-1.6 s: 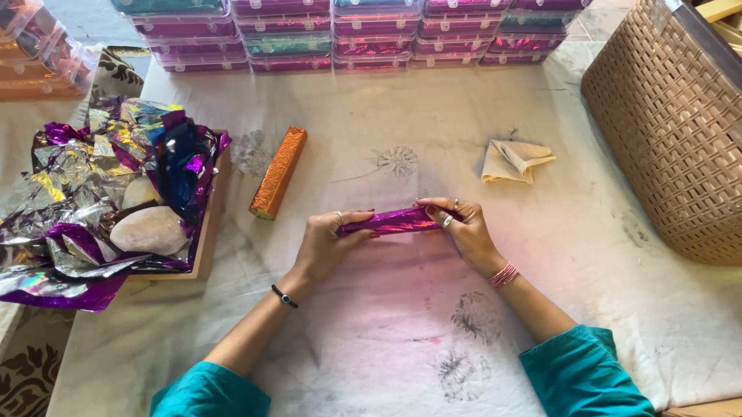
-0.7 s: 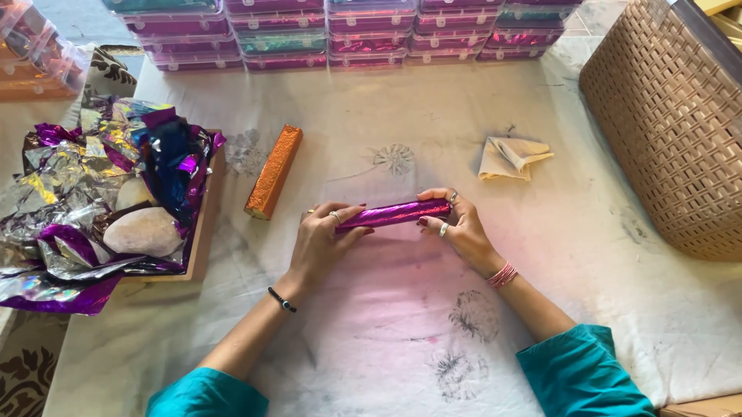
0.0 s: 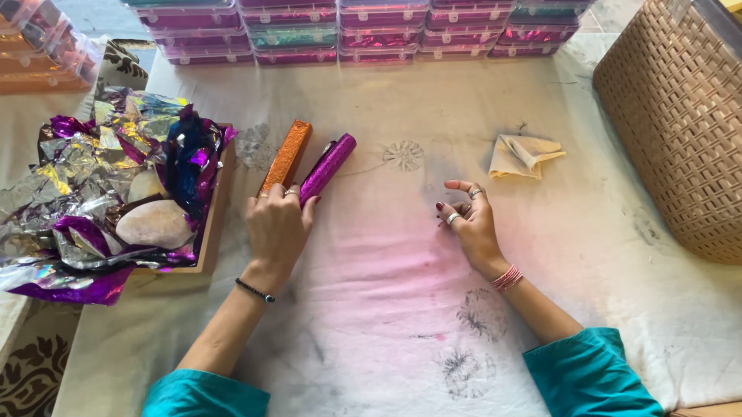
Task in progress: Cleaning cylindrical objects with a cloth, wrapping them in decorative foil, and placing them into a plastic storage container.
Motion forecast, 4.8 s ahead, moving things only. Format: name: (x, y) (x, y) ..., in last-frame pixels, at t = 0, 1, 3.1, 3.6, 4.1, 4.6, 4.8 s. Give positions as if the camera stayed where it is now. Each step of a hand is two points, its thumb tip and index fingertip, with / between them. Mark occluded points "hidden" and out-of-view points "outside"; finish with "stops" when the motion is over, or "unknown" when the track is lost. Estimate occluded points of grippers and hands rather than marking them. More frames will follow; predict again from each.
purple foil-wrapped cylinder: (323, 171) (305, 167) (301, 178) stops
clear plastic hinged box: hidden hidden hidden (469, 250) (406, 211) (400, 232) (397, 230)
left hand: (318, 201)/(297, 192) (302, 191)/(282, 187) (410, 274)/(401, 232) (413, 302)/(382, 216) (392, 249)/(349, 183) (360, 214)/(362, 199) (356, 213)/(359, 199)

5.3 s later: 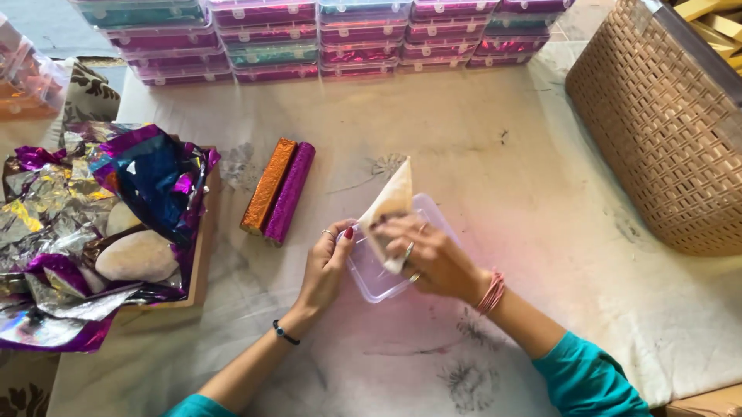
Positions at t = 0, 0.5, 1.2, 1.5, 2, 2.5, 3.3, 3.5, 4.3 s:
beige cloth: (391, 212) (400, 210) (435, 229) (434, 217) (428, 213) (437, 205) (404, 239) (437, 207) (431, 242)
clear plastic hinged box: (400, 248) (391, 248) (396, 236) (396, 228) (402, 235) (404, 227) (407, 219) (407, 221) (367, 227)
left hand: (349, 235)/(358, 227) (337, 230)/(349, 229) (345, 215)/(351, 218) (346, 212)/(354, 214) (357, 215)/(364, 218) (354, 214)/(357, 214) (362, 222)/(360, 205) (372, 227)/(355, 198) (354, 222)/(313, 198)
right hand: (408, 256)/(393, 247) (395, 246)/(383, 231) (412, 237)/(405, 222) (415, 229)/(404, 214) (416, 234)/(404, 216) (423, 223)/(413, 204) (404, 254)/(385, 233) (442, 211)/(433, 187) (428, 229)/(423, 205)

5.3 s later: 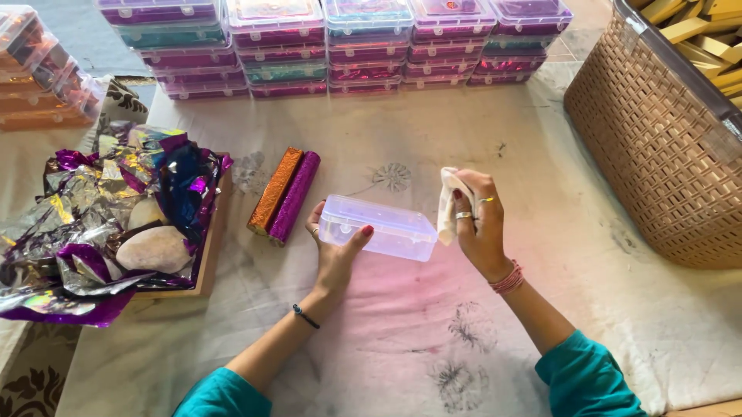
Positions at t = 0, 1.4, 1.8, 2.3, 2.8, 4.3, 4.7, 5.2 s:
beige cloth: (451, 203) (373, 252) (387, 247) (377, 245) (386, 165) (416, 166) (380, 197) (406, 199)
clear plastic hinged box: (378, 228) (393, 225) (407, 227) (395, 211) (393, 201) (366, 175) (343, 152) (369, 167)
left hand: (366, 228)/(325, 202) (337, 217)/(358, 219) (363, 222)/(372, 211) (346, 215)/(364, 209) (351, 194)/(369, 192) (324, 188)/(334, 189) (293, 171)/(309, 173) (320, 179)/(330, 179)
right hand: (456, 195)/(452, 182) (389, 254)/(385, 246) (386, 263)/(376, 248) (385, 270)/(377, 263) (384, 204)/(373, 172) (468, 163)/(421, 153) (458, 162)/(387, 172) (476, 157)/(419, 178)

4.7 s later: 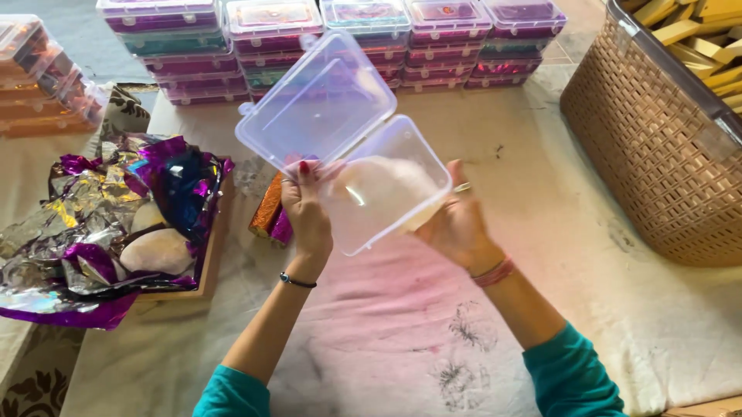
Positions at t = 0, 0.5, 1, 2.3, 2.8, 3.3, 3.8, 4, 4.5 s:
purple foil-wrapped cylinder: (289, 211) (289, 211) (289, 211) (289, 211) (305, 178) (305, 181) (329, 202) (354, 205) (345, 193)
beige cloth: (385, 191) (405, 202) (388, 186) (530, 185) (513, 176) stops
clear plastic hinged box: (348, 151) (373, 165) (355, 265) (407, 185) (400, 185) (397, 183) (399, 182) (427, 192) (425, 201)
left hand: (299, 169)/(315, 171) (325, 177)/(335, 176) (372, 221)/(377, 222) (358, 199)/(357, 183) (301, 200)/(296, 190) (305, 203)/(296, 198) (333, 222)/(314, 212) (350, 223)/(347, 220) (339, 220)/(340, 219)
right hand: (459, 159)/(390, 169) (476, 154)/(422, 175) (379, 253)/(364, 221) (475, 177)/(480, 162) (432, 206)/(428, 197) (420, 207)/(422, 202) (416, 204)/(420, 184) (404, 208)/(412, 175) (428, 266)/(412, 219)

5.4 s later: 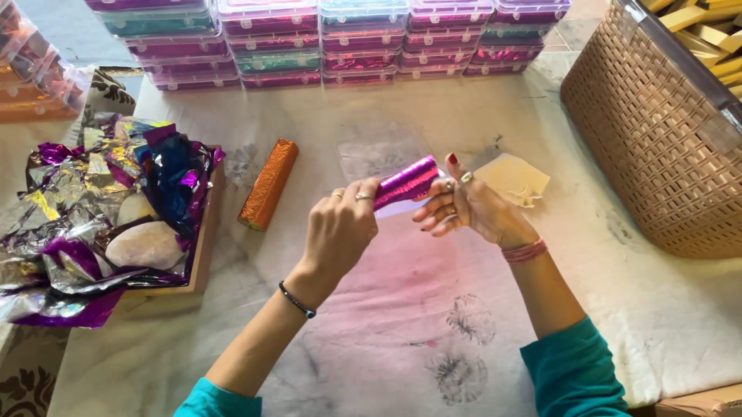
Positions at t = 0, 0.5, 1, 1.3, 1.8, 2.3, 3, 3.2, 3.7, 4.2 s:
purple foil-wrapped cylinder: (388, 191) (389, 197) (395, 204) (399, 207) (444, 167) (416, 215) (413, 228) stops
orange foil-wrapped cylinder: (268, 184) (268, 184) (268, 184) (268, 184) (268, 184) (268, 184) (268, 184) (268, 184) (272, 177) (376, 174)
clear plastic hinged box: (392, 174) (391, 171) (394, 169) (396, 170) (402, 179) (412, 181) stops
left hand: (364, 208)/(369, 181) (377, 204)/(391, 177) (390, 214)/(406, 189) (393, 218)/(411, 197) (396, 232)/(378, 205) (389, 249)/(359, 189) (386, 252)/(378, 194) (380, 239)/(361, 181) (277, 194)/(255, 164) (367, 204)/(353, 170)
right hand: (455, 159)/(427, 197) (461, 157)/(419, 186) (440, 209)/(427, 183) (433, 219)/(421, 202) (468, 181)/(464, 162) (442, 219)/(432, 202) (439, 232)/(428, 216) (441, 219)/(430, 198) (440, 196)/(434, 184) (430, 167)/(385, 208)

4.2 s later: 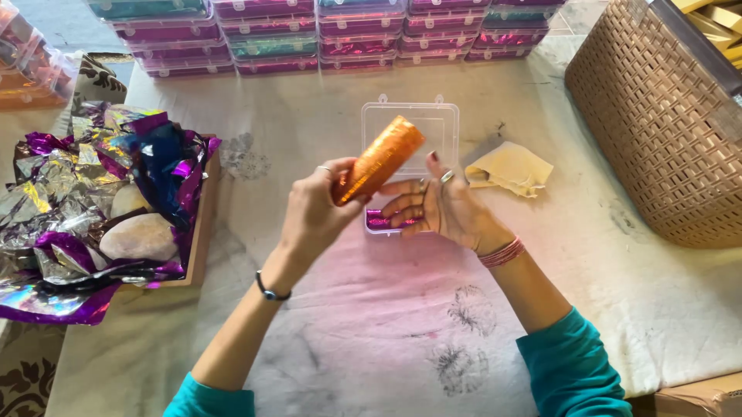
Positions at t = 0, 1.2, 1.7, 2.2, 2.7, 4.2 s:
orange foil-wrapped cylinder: (378, 162) (431, 181) (414, 203) (414, 203) (417, 195) (414, 194)
clear plastic hinged box: (412, 169) (412, 169) (416, 173) (416, 174) (419, 172) (413, 205)
left hand: (367, 194)/(353, 159) (405, 223)/(373, 156) (396, 241)/(358, 161) (398, 239)/(367, 185) (400, 236)/(371, 191) (394, 244)/(378, 183)
right hand: (432, 155)/(386, 197) (460, 191)/(454, 175) (439, 196)/(433, 190) (437, 199)/(432, 191) (439, 177)/(447, 168) (435, 247)/(446, 177)

